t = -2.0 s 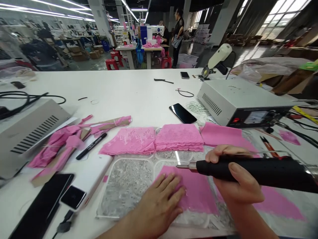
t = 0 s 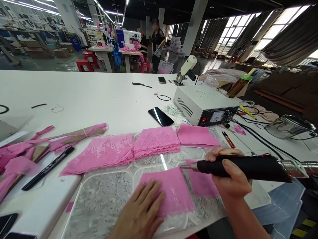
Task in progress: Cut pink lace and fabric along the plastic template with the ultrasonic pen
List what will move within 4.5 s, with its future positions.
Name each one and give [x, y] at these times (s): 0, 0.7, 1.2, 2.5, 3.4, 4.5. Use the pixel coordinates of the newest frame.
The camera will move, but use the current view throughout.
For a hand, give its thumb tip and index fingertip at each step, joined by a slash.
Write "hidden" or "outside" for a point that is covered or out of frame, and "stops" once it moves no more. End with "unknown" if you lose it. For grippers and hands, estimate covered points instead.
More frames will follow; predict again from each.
black ultrasonic pen: [243, 168] [280, 191] [285, 202] [263, 186] [223, 168] [201, 169]
left hand: [160, 213]/[166, 194] [158, 209]/[166, 193] [158, 208]/[166, 192] [157, 209]/[165, 193] [145, 221]/[149, 203] [139, 238]/[141, 215]
right hand: [224, 162]/[223, 157] [257, 186]/[248, 177] [258, 194]/[248, 184] [237, 177]/[233, 173] [205, 162]/[203, 159] [187, 164]/[186, 160]

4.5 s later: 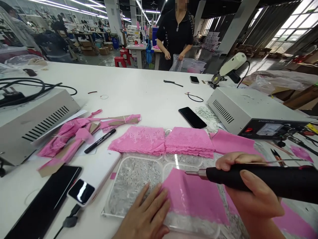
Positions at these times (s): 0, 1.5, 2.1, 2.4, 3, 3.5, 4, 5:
black ultrasonic pen: [263, 179] [220, 185] [207, 197] [210, 197] outside outside outside outside
left hand: [168, 221]/[170, 202] [156, 233]/[161, 216] [153, 238]/[159, 218] [153, 235]/[160, 218] [207, 205]/[212, 200] [228, 190]/[234, 183] [236, 195]/[235, 183] [236, 193]/[234, 182]
right hand: [241, 170]/[239, 164] [202, 177]/[200, 172] [189, 188]/[187, 181] [186, 188]/[185, 185] outside outside [309, 166]/[305, 161] [304, 163]/[303, 160]

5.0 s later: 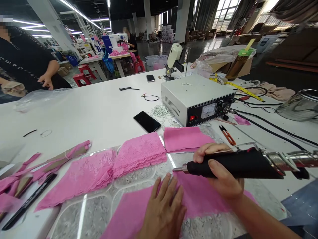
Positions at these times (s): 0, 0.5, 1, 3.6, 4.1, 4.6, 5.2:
black ultrasonic pen: [234, 165] [255, 170] outside outside outside outside outside
left hand: [183, 203]/[183, 188] [179, 198]/[183, 184] [175, 197]/[180, 183] unknown
right hand: [211, 159]/[210, 155] [238, 163]/[233, 157] [303, 164]/[300, 158] outside outside outside [315, 174]/[309, 169]

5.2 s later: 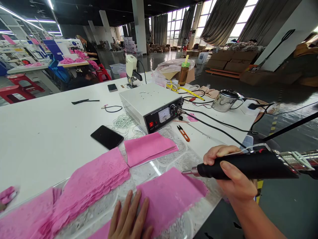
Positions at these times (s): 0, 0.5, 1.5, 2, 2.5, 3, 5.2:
black ultrasonic pen: [243, 166] [212, 177] [144, 206] hidden hidden hidden hidden
left hand: [142, 218]/[147, 200] [144, 221]/[147, 201] [148, 223]/[149, 203] [151, 226]/[150, 205] [153, 229]/[148, 204] outside [150, 182]/[157, 182]
right hand: [223, 161]/[221, 157] [212, 162]/[209, 157] [182, 167]/[182, 162] [177, 168]/[176, 165] [167, 172]/[166, 169] [170, 183]/[167, 177] unknown

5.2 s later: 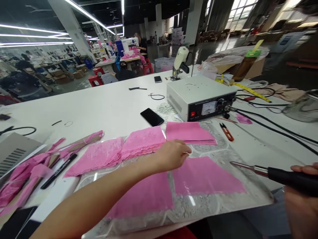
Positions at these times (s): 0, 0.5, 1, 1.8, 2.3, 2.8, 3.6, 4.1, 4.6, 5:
black ultrasonic pen: hidden outside [287, 218] stops
pink lace fabric piece: [144, 196] [144, 196] [144, 196] hidden hidden [134, 206] [107, 181] [118, 144] [132, 137] [112, 146]
pink lace fabric piece: [205, 177] [196, 174] [161, 178] [147, 194] [148, 195] [137, 189] [107, 183] [108, 153] [132, 144] [122, 157]
left hand: [184, 154]/[189, 157] [238, 185]/[238, 187] [141, 176]/[145, 173] [105, 212]/[110, 218] [105, 229]/[109, 223] [87, 180]/[88, 187] [70, 152]/[67, 158] [91, 112]/[99, 110] [78, 105]/[91, 103] [55, 123]/[67, 120]

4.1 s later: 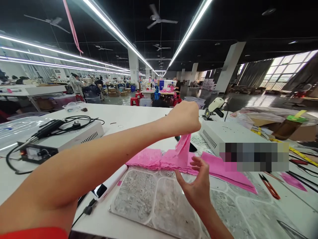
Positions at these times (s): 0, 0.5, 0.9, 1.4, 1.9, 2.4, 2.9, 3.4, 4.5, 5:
pink lace fabric piece: [181, 147] [188, 147] [175, 147] [174, 142] [181, 142] [187, 140] [189, 137] [187, 138] [178, 144] [180, 142]
pink lace fabric piece: [183, 149] [195, 150] [189, 156] [179, 145] [187, 143] [193, 142] [197, 139] [196, 141] [184, 146] [189, 146]
left hand: [190, 124]/[193, 125] [194, 121]/[193, 121] [180, 125]/[179, 125] [181, 121]/[182, 121] [190, 116]/[191, 119] [198, 111]/[196, 112] [199, 111]/[199, 110] [199, 114]/[197, 112] [183, 126]/[184, 127] [187, 124]/[187, 123]
right hand: [178, 168]/[193, 157] [201, 165]/[200, 161] [203, 172]/[204, 160] [180, 173]/[181, 161] [176, 165]/[183, 162] [178, 163]/[185, 160] [193, 157]/[193, 158] [182, 160]/[189, 159] [176, 172]/[184, 159] [194, 159]/[191, 160]

